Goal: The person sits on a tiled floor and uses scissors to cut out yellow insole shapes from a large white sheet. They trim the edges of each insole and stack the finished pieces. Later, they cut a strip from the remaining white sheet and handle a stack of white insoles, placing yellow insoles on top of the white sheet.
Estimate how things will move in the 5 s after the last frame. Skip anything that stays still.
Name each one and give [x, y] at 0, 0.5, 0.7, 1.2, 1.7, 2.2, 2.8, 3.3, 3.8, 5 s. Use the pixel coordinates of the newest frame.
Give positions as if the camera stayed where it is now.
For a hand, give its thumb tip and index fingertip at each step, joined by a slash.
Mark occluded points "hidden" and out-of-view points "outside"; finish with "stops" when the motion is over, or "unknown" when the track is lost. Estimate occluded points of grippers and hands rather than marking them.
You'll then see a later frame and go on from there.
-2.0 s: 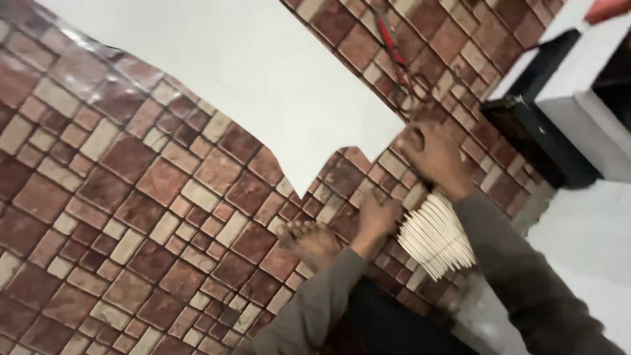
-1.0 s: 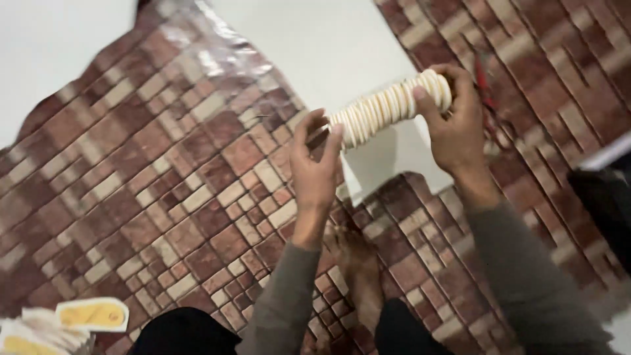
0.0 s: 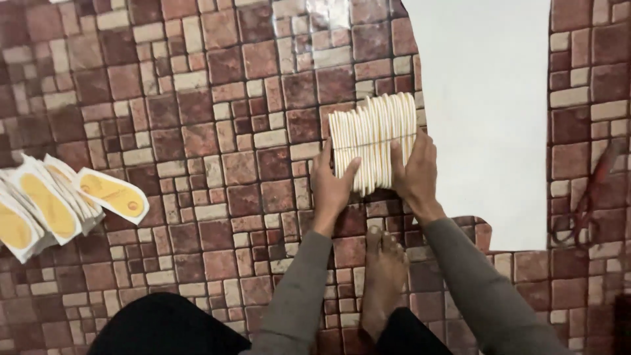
large stack of yellow-and-white insoles: [374, 142] [345, 89] [347, 89] [363, 145] [337, 102] [343, 103] [341, 107] [339, 105] [332, 99] [344, 96]
black rubber band: [375, 142] [350, 85] [350, 82] [363, 150] [349, 109] [366, 171] [406, 154] [325, 181] [252, 206] [252, 206]
left hand: [358, 158]/[328, 139] [347, 93]/[320, 74] [353, 90]/[326, 63] [352, 134]/[318, 110] [345, 82]/[302, 48] [343, 78]/[314, 47] [342, 76]/[302, 60] [284, 183]/[299, 189] [322, 139]/[311, 112] [330, 129]/[321, 105]
right hand: [393, 143]/[412, 126] [374, 104]/[369, 76] [360, 92]/[355, 72] [406, 126]/[427, 110] [352, 117]/[359, 90] [356, 185]/[381, 200] [413, 155]/[410, 159] [305, 225]/[300, 217] [308, 118]/[349, 59] [337, 105]/[347, 88]

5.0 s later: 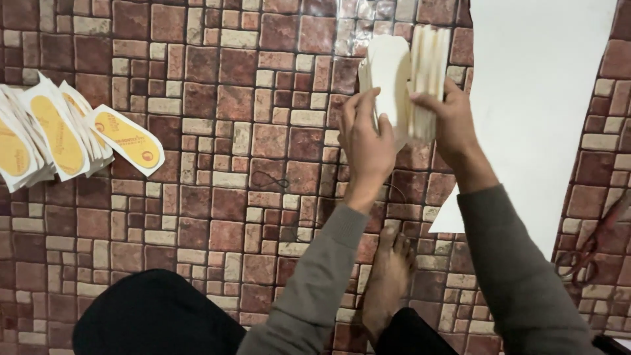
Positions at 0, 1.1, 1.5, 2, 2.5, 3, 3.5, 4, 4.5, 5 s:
large stack of yellow-and-white insoles: [402, 87] [412, 81] [421, 84] [397, 81] [378, 88] [381, 102] [387, 99] [396, 90] [357, 108] [337, 111]
small stack of white insoles: hidden hidden [403, 80] [381, 82] [283, 104] [275, 118] stops
left hand: [382, 117]/[379, 91] [403, 124]/[402, 77] [400, 125]/[391, 87] [414, 122]/[382, 93] [290, 103]/[266, 99] [379, 170]/[351, 133] [393, 147]/[353, 125] [382, 120]/[355, 83] [358, 105]/[331, 69] [353, 106]/[336, 72]
right hand: [406, 92]/[413, 79] [403, 95]/[439, 67] [421, 95]/[432, 72] [385, 124]/[416, 55] [319, 125]/[289, 85] [423, 109]/[350, 89] [414, 115]/[363, 77] [389, 127]/[398, 83] [371, 109]/[370, 98] [407, 88]/[401, 73]

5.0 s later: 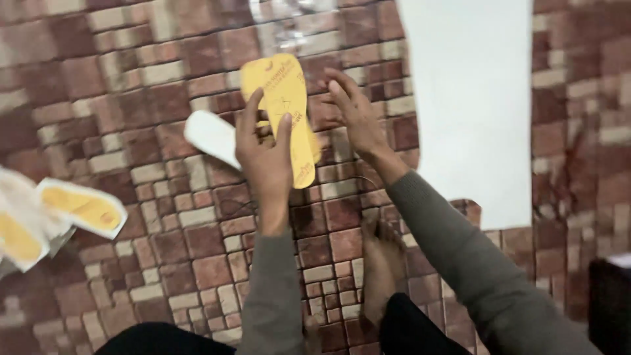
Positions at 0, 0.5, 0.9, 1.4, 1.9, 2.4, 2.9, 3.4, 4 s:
yellow insole: [290, 118] [478, 155] [482, 184] [534, 165] [451, 128] [446, 141] [443, 146] [456, 152] [480, 184]
left hand: [286, 117]/[256, 89] [452, 190]/[445, 169] [443, 193]/[432, 182] [495, 186]/[485, 161] [422, 150]/[413, 145] [421, 160]/[411, 155] [419, 165]/[409, 158] [430, 168]/[421, 161] [449, 202]/[439, 187]
right hand: [333, 85]/[326, 69] [519, 134]/[532, 123] [525, 185]/[532, 171] [573, 182]/[585, 173] [469, 208]/[470, 203] [475, 203]/[477, 186] [469, 199]/[478, 180] [486, 209]/[483, 217] [508, 202]/[522, 181]

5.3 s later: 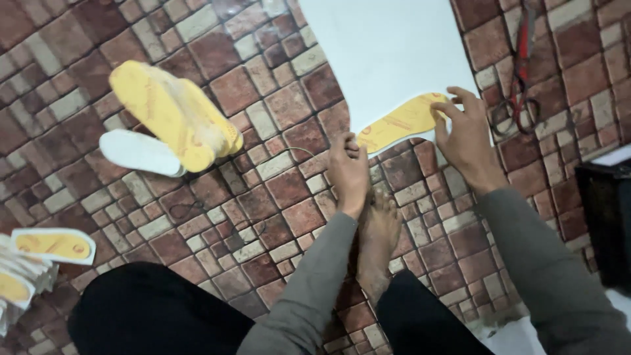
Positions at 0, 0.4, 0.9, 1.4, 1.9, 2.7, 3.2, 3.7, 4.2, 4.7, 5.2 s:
yellow insole: hidden [142, 118] [151, 114] [214, 103] [389, 73] [401, 77] stops
yellow insole: hidden hidden hidden hidden hidden hidden hidden hidden hidden [150, 116] [160, 106]
left hand: [362, 149]/[353, 137] [185, 128]/[175, 118] [149, 136]/[145, 125] [184, 113]/[142, 102] [346, 109]/[337, 101] [362, 108]/[350, 99] [360, 108]/[349, 97] [360, 110]/[350, 102] [356, 109]/[350, 102] [192, 122]/[132, 136] [194, 132]/[135, 127]
right hand: [440, 117]/[435, 106] [243, 134]/[221, 113] [179, 167]/[154, 117] [251, 152]/[230, 91] [432, 71]/[430, 41] [439, 78]/[440, 59] [437, 80]/[439, 62] [437, 82]/[439, 63] [446, 78]/[440, 62] [240, 108]/[223, 89] [168, 88]/[178, 44]

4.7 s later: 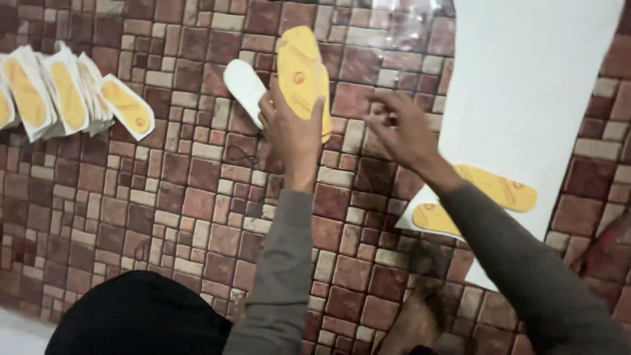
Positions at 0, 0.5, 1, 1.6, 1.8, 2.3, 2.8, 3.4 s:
yellow insole: [299, 75] [320, 75] [426, 108] [507, 146] stops
left hand: [321, 102]/[275, 78] [323, 110]/[293, 76] [418, 142]/[396, 103] [459, 144]/[450, 132] [458, 146]/[455, 134] [460, 148]/[461, 134] [462, 147]/[463, 134] [458, 145]/[458, 131]
right hand: [366, 119]/[366, 97] [340, 68]/[362, 44] [451, 103]/[476, 56] [538, 176]/[545, 156] [544, 179]/[550, 160] [546, 178]/[555, 160] [545, 179]/[552, 162] [549, 176]/[549, 160]

